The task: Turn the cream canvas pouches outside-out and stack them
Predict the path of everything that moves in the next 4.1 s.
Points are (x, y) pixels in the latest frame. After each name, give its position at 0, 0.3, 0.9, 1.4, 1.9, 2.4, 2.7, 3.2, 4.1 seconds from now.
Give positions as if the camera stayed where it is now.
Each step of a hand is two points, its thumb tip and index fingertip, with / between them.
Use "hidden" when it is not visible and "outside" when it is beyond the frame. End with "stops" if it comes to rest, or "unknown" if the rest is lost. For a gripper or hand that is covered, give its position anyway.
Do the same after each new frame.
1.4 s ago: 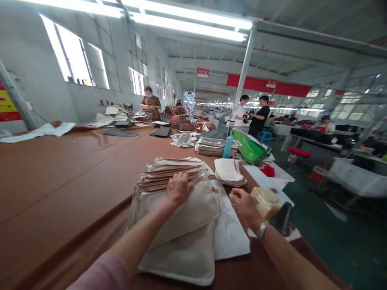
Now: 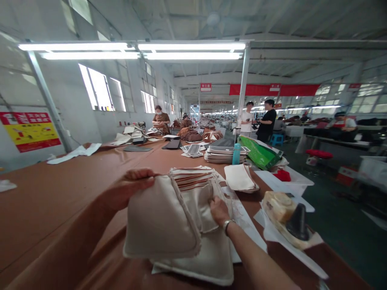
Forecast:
cream canvas pouch: (160, 221) (180, 250) outside outside outside outside outside outside outside
right hand: (207, 202)/(209, 198) (218, 212)/(215, 195) outside outside outside (256, 285)/outside outside outside outside

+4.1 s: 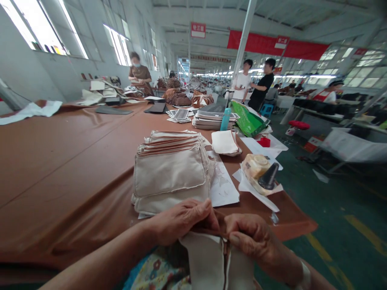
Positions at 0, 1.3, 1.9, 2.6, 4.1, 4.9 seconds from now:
cream canvas pouch: (218, 263) (200, 260) (215, 264) (227, 261) (226, 265) (230, 265)
left hand: (217, 210)/(214, 240) (212, 245)/(204, 247) (214, 255)/(207, 243) (227, 240)/(222, 242) (227, 244)/(221, 246) (231, 236)/(226, 249)
right hand: (231, 237)/(237, 249) (233, 267)/(215, 225) (222, 250)/(228, 244) (225, 238)/(229, 229) (234, 237)/(229, 246) (240, 238)/(234, 225)

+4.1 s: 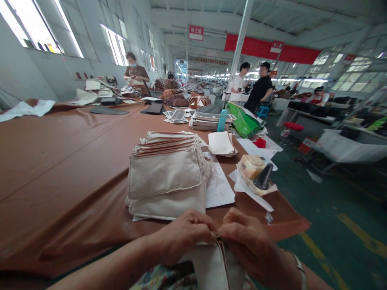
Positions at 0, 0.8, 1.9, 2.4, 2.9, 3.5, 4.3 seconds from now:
cream canvas pouch: (218, 266) (219, 265) (213, 268) (210, 267) (211, 273) (212, 273) (214, 271)
left hand: (219, 244)/(214, 247) (223, 236)/(219, 249) (227, 238)/(213, 243) (220, 240)/(212, 239) (208, 245)/(210, 250) (207, 246)/(211, 253) (222, 254)/(213, 246)
right hand: (227, 238)/(222, 247) (233, 238)/(227, 226) (239, 241)/(235, 243) (231, 244)/(223, 237) (240, 243)/(229, 238) (229, 237)/(236, 251) (222, 233)/(231, 246)

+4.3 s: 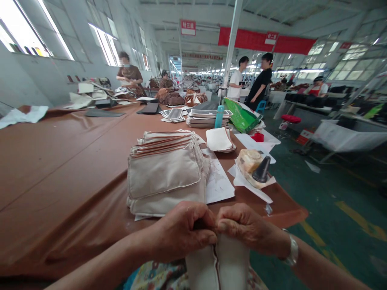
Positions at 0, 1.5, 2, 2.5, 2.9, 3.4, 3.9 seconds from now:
cream canvas pouch: (216, 264) (210, 258) (208, 203) (223, 138) stops
cream canvas pouch: (164, 173) (164, 173) (164, 173) (164, 173) (157, 172) (116, 209) hidden
cream canvas pouch: hidden hidden hidden hidden hidden (176, 174) (155, 185)
left hand: (219, 246)/(211, 240) (212, 237)/(203, 252) (123, 195)/(126, 175) (178, 153)/(177, 150) (175, 157)/(177, 159) unknown
right hand: (220, 226)/(230, 239) (250, 196)/(233, 182) (223, 151)/(218, 149) (215, 145)/(215, 144) (201, 145)/(196, 145) (181, 160)/(180, 156) (164, 169)/(164, 163)

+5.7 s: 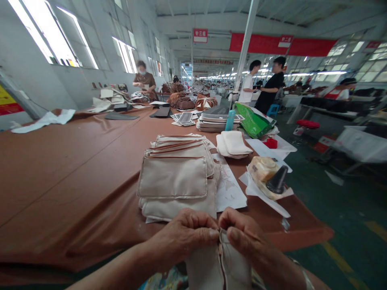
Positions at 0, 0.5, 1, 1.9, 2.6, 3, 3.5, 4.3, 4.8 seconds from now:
cream canvas pouch: (218, 264) (216, 261) (216, 267) (233, 269) outside hidden hidden (228, 269) (231, 257)
right hand: (223, 232)/(226, 240) (221, 233)/(225, 239) (232, 246)/(225, 252) (233, 241)/(239, 253) (262, 225)/(265, 241) (238, 283)/(223, 264) (237, 268)/(218, 240) (227, 243)/(232, 243) (230, 227)/(233, 235)

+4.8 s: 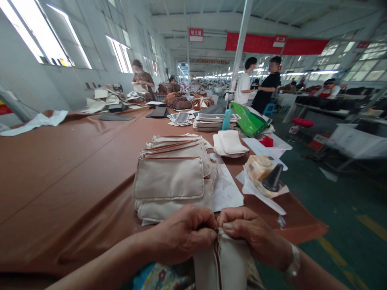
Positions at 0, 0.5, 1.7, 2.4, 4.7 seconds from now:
cream canvas pouch: (221, 262) (211, 262) (210, 261) (208, 289) (219, 125)
left hand: (216, 240)/(214, 245) (209, 227)/(212, 233) (219, 219)/(210, 239) (217, 263)/(197, 258) (182, 158)/(181, 150)
right hand: (225, 228)/(227, 236) (217, 234)/(223, 235) (222, 234)/(221, 241) (232, 266)/(221, 259) (236, 134)/(238, 133)

